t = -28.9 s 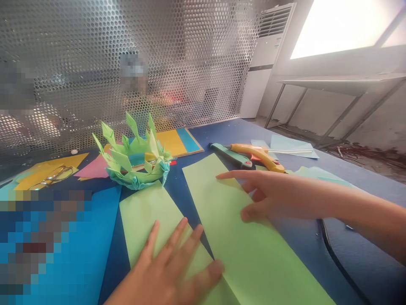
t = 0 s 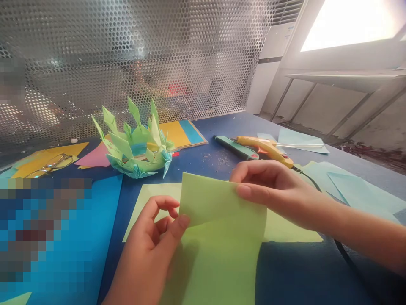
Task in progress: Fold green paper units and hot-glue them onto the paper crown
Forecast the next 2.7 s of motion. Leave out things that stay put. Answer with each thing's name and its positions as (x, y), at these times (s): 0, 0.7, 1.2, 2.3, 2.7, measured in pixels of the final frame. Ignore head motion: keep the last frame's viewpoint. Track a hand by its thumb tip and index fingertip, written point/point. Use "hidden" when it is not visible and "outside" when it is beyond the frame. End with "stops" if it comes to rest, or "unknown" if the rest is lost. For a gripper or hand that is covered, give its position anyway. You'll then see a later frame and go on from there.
light green paper sheet: (219, 246) (231, 235) (252, 225) (249, 259) (246, 262)
left hand: (193, 203)/(180, 210) (196, 207)/(185, 222) (200, 219)/(189, 222) (185, 220)/(197, 210) (178, 239)/(197, 249)
right hand: (229, 193)/(238, 199) (226, 227)/(211, 201) (284, 195)/(239, 184) (216, 205)/(210, 209) (218, 212)/(213, 226)

